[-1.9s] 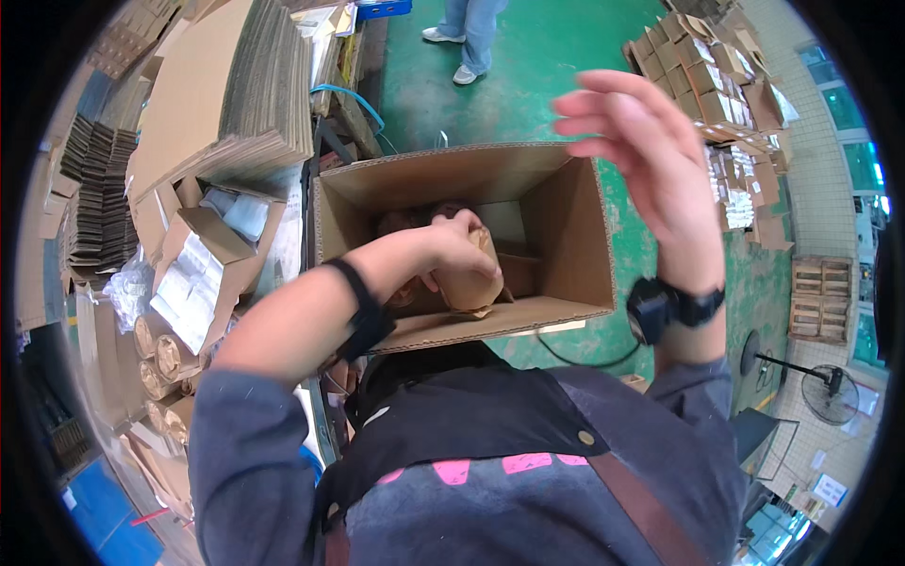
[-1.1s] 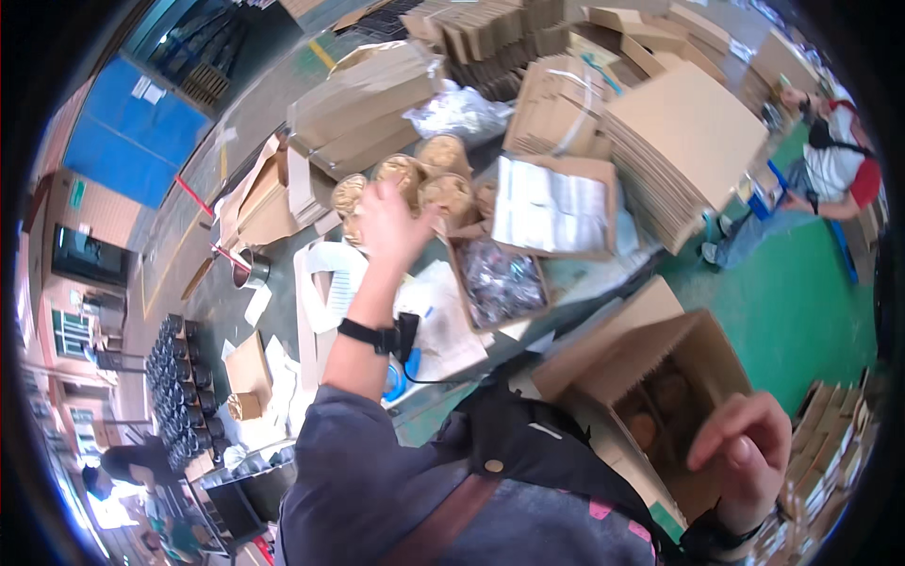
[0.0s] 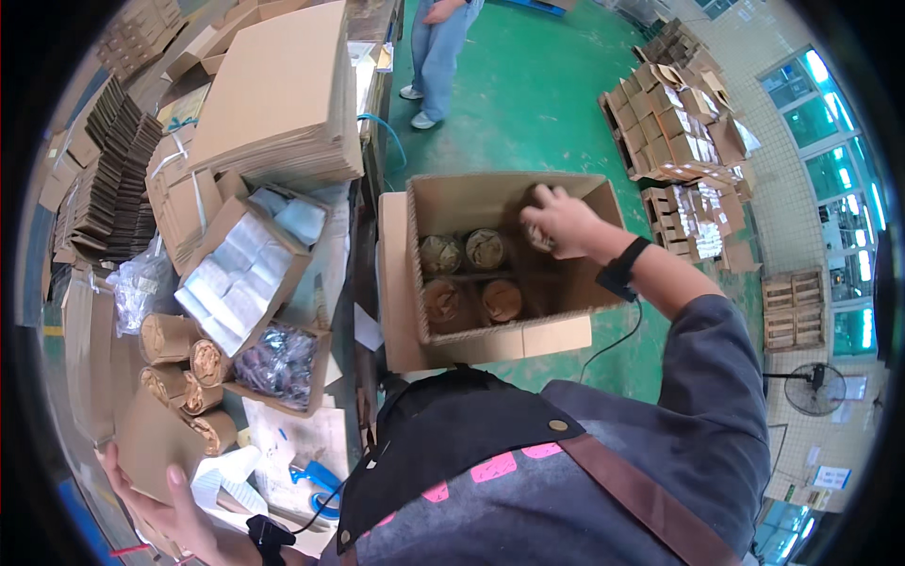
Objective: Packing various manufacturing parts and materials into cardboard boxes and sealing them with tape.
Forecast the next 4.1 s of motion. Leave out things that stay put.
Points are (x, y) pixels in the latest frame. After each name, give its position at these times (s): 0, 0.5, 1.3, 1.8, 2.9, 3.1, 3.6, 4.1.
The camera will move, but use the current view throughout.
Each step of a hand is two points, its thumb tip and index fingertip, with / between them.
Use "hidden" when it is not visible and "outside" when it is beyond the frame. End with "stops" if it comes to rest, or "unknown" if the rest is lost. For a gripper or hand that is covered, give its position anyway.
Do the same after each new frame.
brown paper-wrapped cylinder: (539, 226) (539, 234) (538, 245) stops
brown paper-wrapped cylinder: (160, 446) (559, 267) (538, 299) (541, 291) stops
left hand: (163, 464)/(112, 441) (582, 263)/(553, 240) (552, 294)/(519, 281) (545, 366)/(530, 379) (496, 356)/(513, 353) (483, 422)/(485, 420) (470, 332)/(471, 326) (480, 310)/(480, 311)
right hand: (559, 248)/(527, 220) (679, 188)/(667, 165) (663, 314)/(659, 306) (589, 329)/(582, 294) (538, 356)/(526, 339) (526, 381)/(510, 358) (521, 383)/(510, 339) (548, 311)/(553, 302)

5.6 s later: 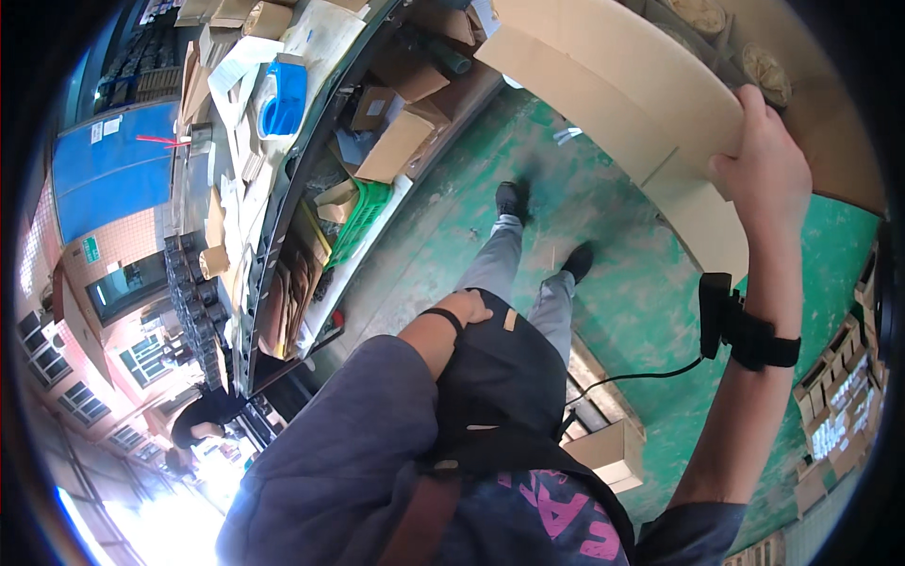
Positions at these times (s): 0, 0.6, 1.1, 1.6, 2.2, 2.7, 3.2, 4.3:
large open cardboard box with dividers: (707, 85) (697, 37) (643, 16) (685, 48) (731, 55) (717, 24) (676, 17) (689, 13)
small cardboard box of supplies: (400, 141) (400, 141) (412, 150) (417, 154) (409, 154) (421, 210) (402, 216) (382, 157)
left hand: (491, 313)/(471, 292) (507, 243)/(492, 203) unknown
right hand: (737, 154)/(741, 108) (749, 115)/(750, 104) (717, 120)/(718, 107) (758, 182)/(772, 130) (765, 193)/(780, 143) (737, 168)/(756, 115) unknown

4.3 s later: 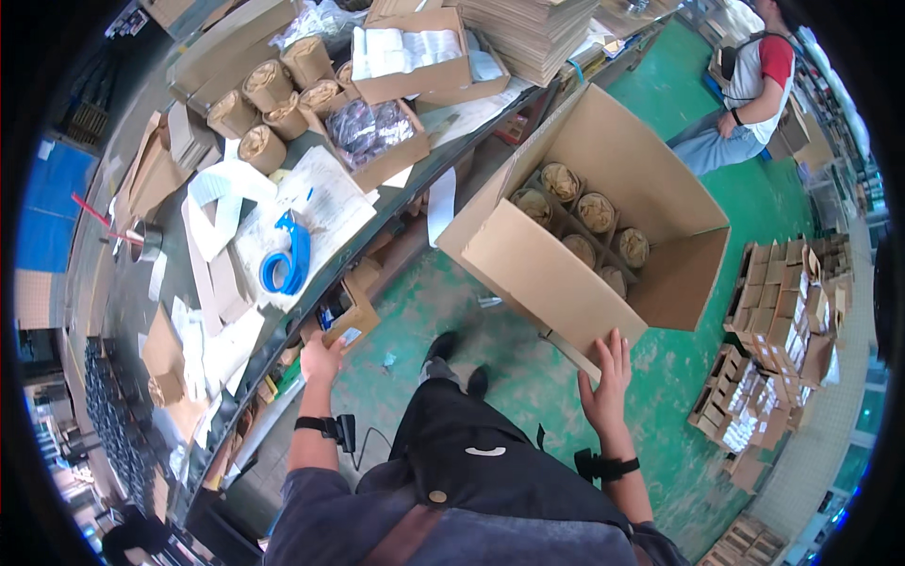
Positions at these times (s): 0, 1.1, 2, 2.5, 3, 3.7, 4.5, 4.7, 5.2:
large open cardboard box with dividers: (594, 233) (583, 230) (583, 230) (583, 230) (583, 230) (583, 230) (583, 230) (602, 211) (582, 216)
small cardboard box of supplies: (341, 314) hidden hidden hidden hidden hidden (355, 292) stops
left hand: (342, 340)/(327, 339) (579, 415)/(567, 420) (613, 99)/(600, 86) (580, 67)/(564, 63) (590, 75)/(581, 67) (669, 330)/(663, 340) (664, 455)/(661, 455) (591, 498)/(589, 495) (438, 520)/(433, 514)
right hand: (585, 374)/(600, 342) (687, 434)/(688, 427) (747, 296)/(744, 298) (747, 252)/(744, 252) (736, 229)/(734, 234) (713, 190)/(709, 188) (658, 410)/(644, 410) (582, 337)/(578, 319) (557, 324)/(551, 315)

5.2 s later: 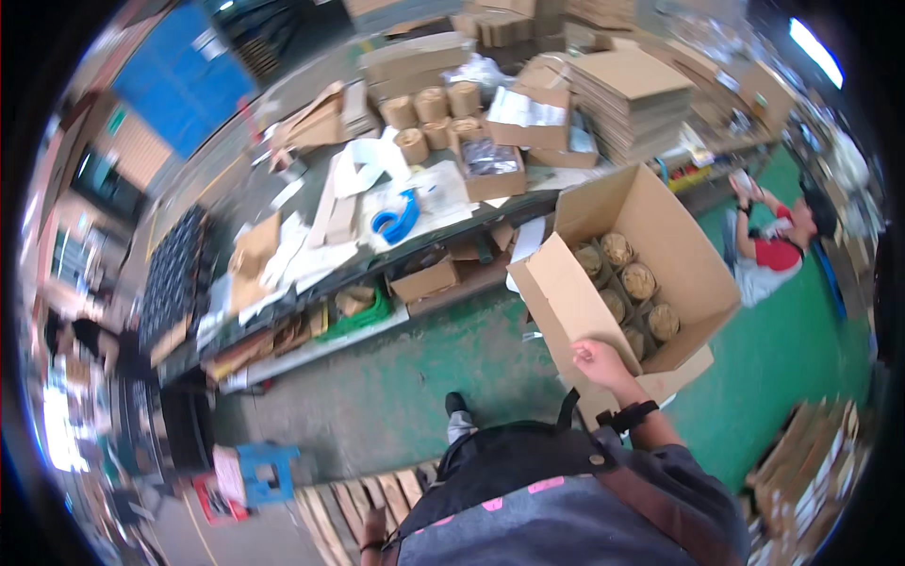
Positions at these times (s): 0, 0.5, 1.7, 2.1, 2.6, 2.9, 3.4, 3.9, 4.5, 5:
large open cardboard box with dividers: (629, 283) (636, 284) (641, 267) stops
small bunch of white packets: hidden hidden (522, 130) (511, 91) (612, 293) hidden hidden hidden hidden hidden
stack of white packets: hidden hidden (526, 117) (523, 113) (514, 90) (530, 170) (638, 256) (648, 270) (627, 276) (616, 279)
left hand: (384, 510)/(384, 503) (526, 258)/(529, 266) (527, 121)/(520, 109) (517, 111)/(526, 96) (518, 89)/(514, 77) (523, 170)/(540, 174) (636, 235)/(642, 255) (624, 271)/(621, 259) (609, 269)/(620, 241) (581, 279)/(587, 268)
right hand: (575, 358)/(573, 349) (573, 358)/(576, 349) (526, 140)/(526, 121) (502, 97)/(522, 91) (614, 290)/(628, 293) (568, 295)/(572, 294) (626, 259)/(631, 261) (645, 269)/(656, 279) (630, 274)/(638, 276) (618, 278)/(623, 282)

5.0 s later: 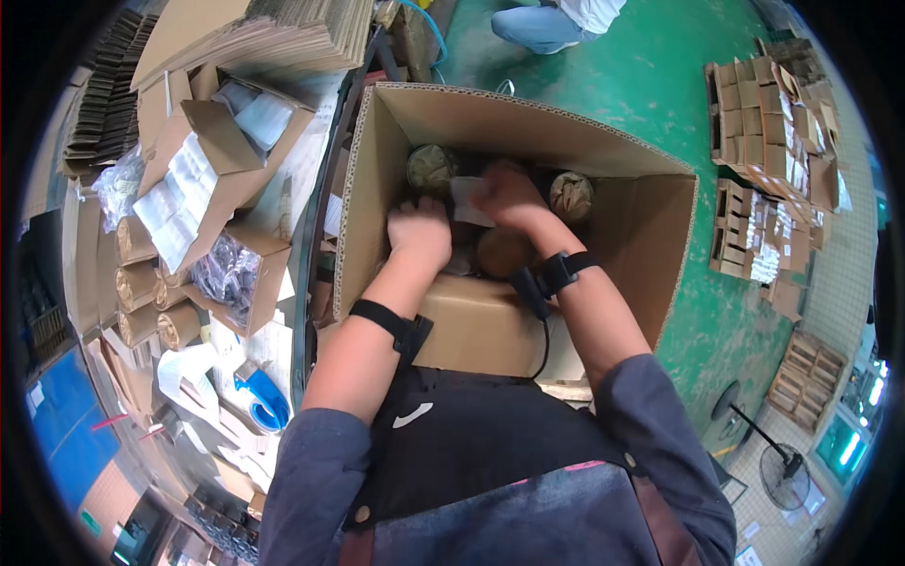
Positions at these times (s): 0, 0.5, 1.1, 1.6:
left hand: (437, 236)/(429, 210) (456, 238)/(447, 205) (457, 241)/(443, 199) (455, 249)/(452, 208)

